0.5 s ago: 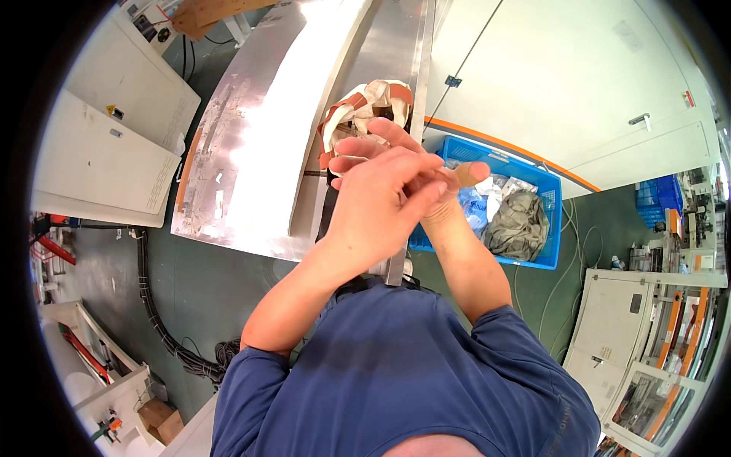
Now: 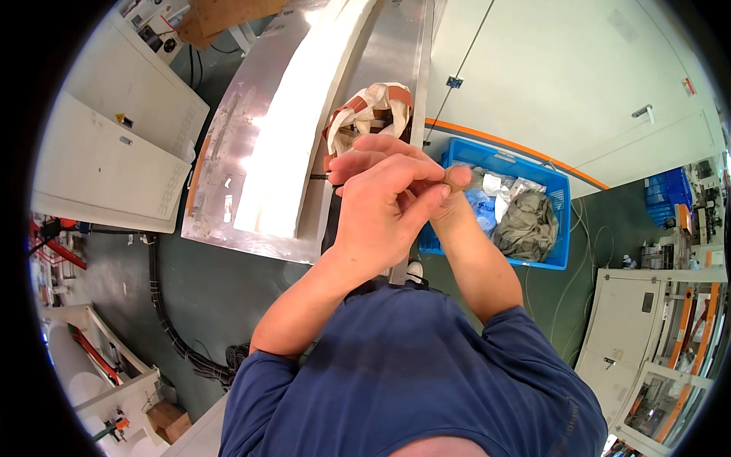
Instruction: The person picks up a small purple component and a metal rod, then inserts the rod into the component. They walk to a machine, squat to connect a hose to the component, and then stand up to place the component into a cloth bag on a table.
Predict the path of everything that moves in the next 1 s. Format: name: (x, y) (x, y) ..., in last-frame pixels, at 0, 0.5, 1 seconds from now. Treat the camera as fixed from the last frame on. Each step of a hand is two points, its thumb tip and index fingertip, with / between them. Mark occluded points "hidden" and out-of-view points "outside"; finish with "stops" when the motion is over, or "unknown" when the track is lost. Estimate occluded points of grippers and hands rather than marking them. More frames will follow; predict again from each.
left hand: (440, 193)/(437, 177) (424, 192)/(422, 180) (404, 204)/(404, 200)
right hand: (483, 180)/(350, 142) (435, 177)/(340, 162) (419, 188)/(347, 194)

